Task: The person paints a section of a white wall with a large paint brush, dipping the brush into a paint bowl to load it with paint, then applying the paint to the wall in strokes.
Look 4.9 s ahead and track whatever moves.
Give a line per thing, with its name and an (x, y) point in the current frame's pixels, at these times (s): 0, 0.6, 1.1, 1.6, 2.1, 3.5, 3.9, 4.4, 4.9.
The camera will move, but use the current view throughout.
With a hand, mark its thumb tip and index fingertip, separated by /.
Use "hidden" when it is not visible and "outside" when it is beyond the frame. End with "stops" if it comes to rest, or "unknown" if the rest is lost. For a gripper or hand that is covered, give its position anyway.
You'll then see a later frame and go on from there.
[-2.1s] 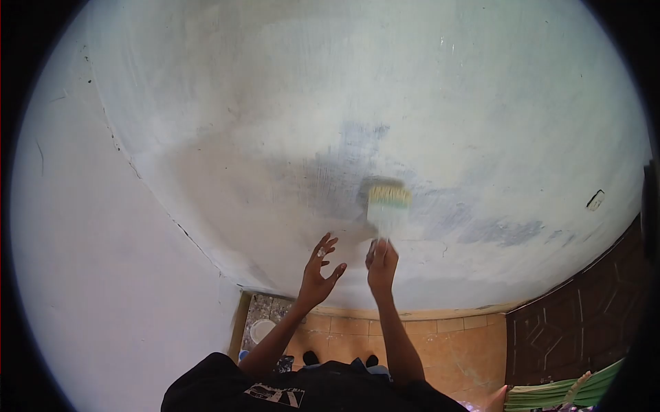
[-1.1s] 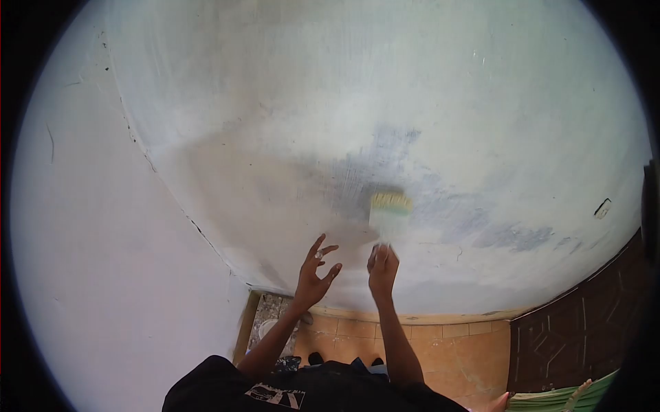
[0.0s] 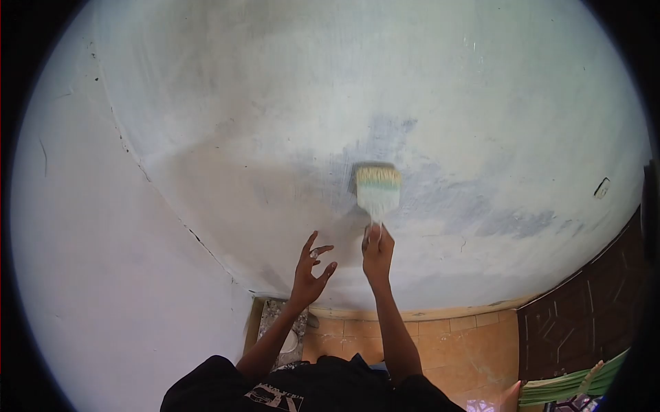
wide paint brush: (377, 198) (372, 189) (353, 189) (336, 189) (328, 181) (305, 215) (305, 217) (303, 218) (307, 224)
left hand: (335, 265)/(331, 247) (333, 262)/(328, 246) (310, 254)/(306, 240) (299, 253)/(295, 239) (303, 257)/(297, 243) (210, 179)/(190, 172) (196, 172)/(181, 162) (198, 168)/(184, 158) (200, 165)/(186, 155)
right hand: (374, 226)/(365, 241) (369, 217)/(360, 232) (353, 218)/(348, 237) (336, 221)/(331, 241) (327, 214)/(321, 233) (303, 243)/(302, 257) (302, 243)/(302, 257) (301, 240)/(299, 254) (304, 246)/(302, 261)

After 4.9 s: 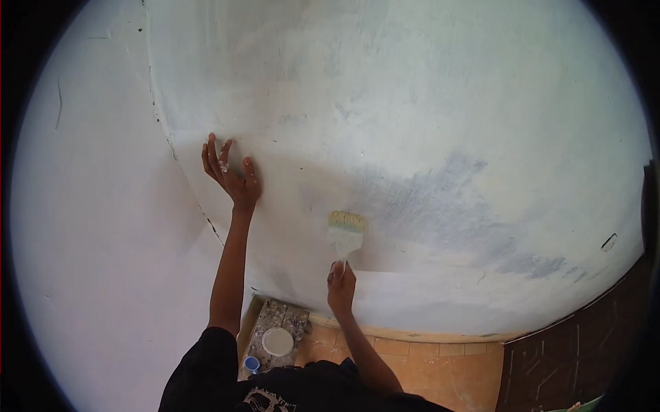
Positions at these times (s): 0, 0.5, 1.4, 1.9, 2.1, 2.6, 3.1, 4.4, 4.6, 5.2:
wide paint brush: (345, 238) (326, 236) (307, 217) (312, 213) (317, 236) (352, 224) (358, 250) (358, 258) (371, 232) (359, 240)
left hand: (247, 155)/(231, 141) (245, 156)/(228, 143) (248, 156)/(235, 145) (249, 157)/(236, 146) (249, 156)/(235, 145) (251, 157)/(231, 144) (256, 164)/(230, 144) (277, 179)/(254, 156) (276, 179)/(253, 156) (276, 179)/(245, 158)
right hand: (340, 260)/(333, 274) (320, 258)/(316, 270) (302, 238)/(299, 250) (305, 237)/(300, 242) (320, 257)/(315, 259) (348, 251)/(345, 257) (351, 275)/(345, 284) (353, 277)/(347, 285) (361, 253)/(356, 266) (351, 259)/(346, 265)

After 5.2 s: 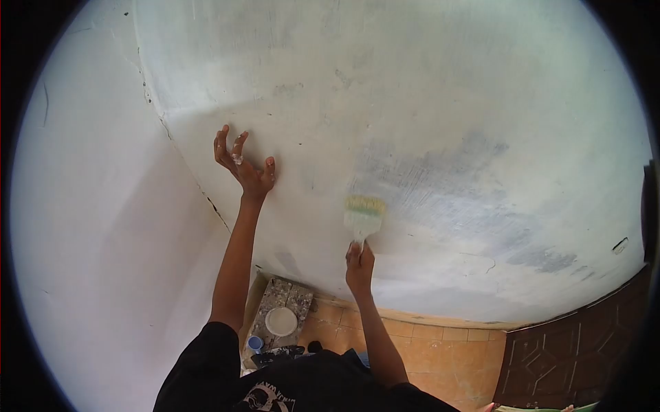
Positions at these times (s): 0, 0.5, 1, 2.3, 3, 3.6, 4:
wide paint brush: (363, 220) (362, 227) (358, 233) (379, 215) (504, 160) (588, 130) (537, 170)
left hand: (271, 156)/(237, 134) (270, 156)/(235, 135) (271, 151)/(235, 136) (277, 159)/(256, 139) (461, 69)/(437, 17) (572, 67)/(580, 26) (548, 69)/(554, 33)
right hand: (355, 241)/(349, 248) (353, 248)/(350, 259) (351, 254)/(344, 262) (375, 240)/(367, 254) (491, 207)/(469, 219) (573, 174)/(548, 185) (527, 210)/(504, 226)

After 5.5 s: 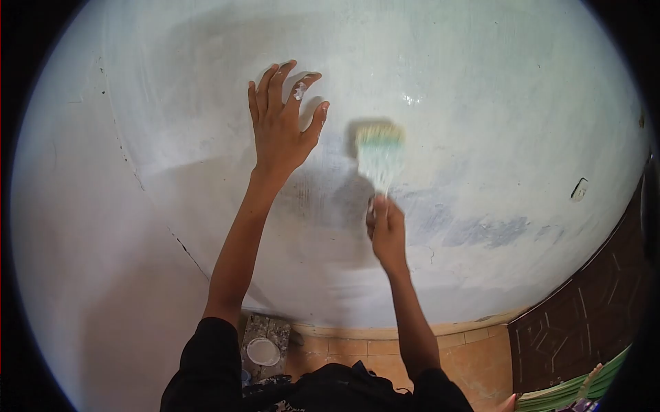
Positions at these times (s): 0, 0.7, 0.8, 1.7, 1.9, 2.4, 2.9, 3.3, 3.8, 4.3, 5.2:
wide paint brush: (379, 161) (364, 135) (356, 170) (387, 184) (392, 182) (390, 171) (402, 156) (384, 187) (372, 171) (383, 150) (384, 163)
right hand: (380, 193)/(371, 212) (362, 171)/(355, 192) (359, 197)/(351, 216) (387, 212)/(379, 230) (391, 212)/(381, 228) (389, 209)/(377, 224) (402, 194)/(388, 214) (384, 221)/(370, 236) (370, 210)/(358, 227) (384, 188)/(370, 203) (384, 202)/(371, 215)

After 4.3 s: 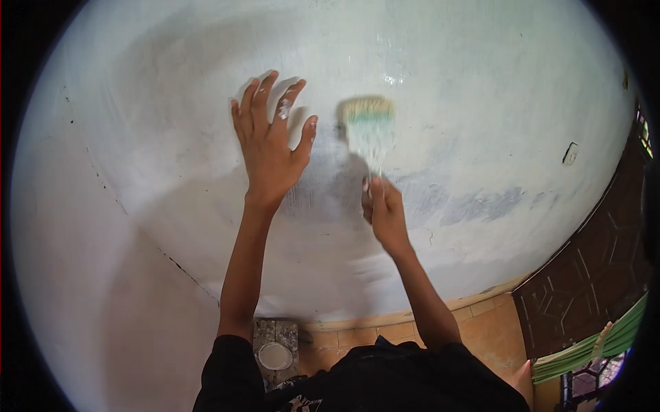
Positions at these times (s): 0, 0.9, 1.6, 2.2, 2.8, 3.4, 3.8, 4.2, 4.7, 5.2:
wide paint brush: (370, 137) (373, 150) (388, 96) (380, 148) (358, 165) (300, 124) (282, 164) (265, 204) (262, 213) (252, 209)
left hand: (311, 118)/(301, 86) (301, 118)/(295, 90) (308, 118)/(299, 89) (308, 120)/(299, 89) (250, 158)/(238, 129) (188, 181)/(176, 168) (186, 188)/(177, 170) (178, 188)/(170, 174) (181, 185)/(173, 172) (190, 195)/(181, 182)
right hand: (376, 176)/(363, 194) (378, 192)/(366, 207) (397, 134)/(387, 160) (383, 182)/(374, 201) (363, 200)/(354, 219) (309, 172)/(305, 194) (283, 200)/(280, 218) (268, 234)/(266, 247) (262, 243)/(262, 254) (251, 238)/(251, 246)

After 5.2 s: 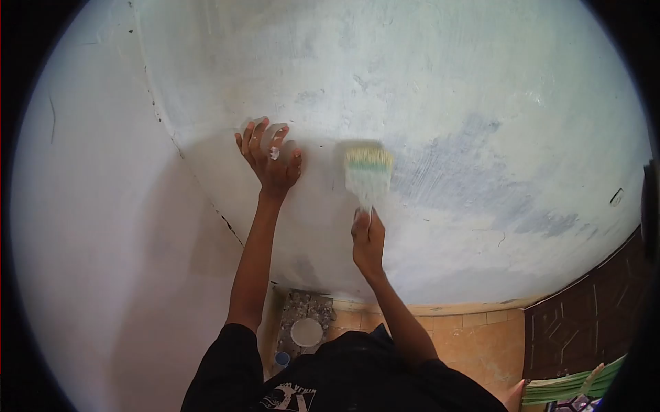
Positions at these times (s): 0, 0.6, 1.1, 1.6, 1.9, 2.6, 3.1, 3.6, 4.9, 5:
wide paint brush: (368, 179) (351, 174) (339, 199) (342, 214) (338, 182) (340, 208) (346, 188) (344, 188) (306, 329) (306, 330)
left hand: (297, 147)/(285, 129) (294, 150)/(285, 133) (290, 150)/(283, 135) (289, 149)/(284, 135) (292, 148)/(284, 134) (291, 156)/(282, 141) (290, 156)/(283, 140) (297, 233)/(285, 222) (296, 344)/(291, 343) (295, 342)/(291, 342)
right hand: (364, 211)/(355, 220) (349, 207)/(344, 221) (339, 226)/(335, 238) (342, 235)/(340, 249) (338, 214)/(334, 227) (341, 232)/(336, 244) (344, 217)/(339, 227) (344, 221)/(340, 230) (314, 331)/(310, 320) (314, 333)/(310, 322)

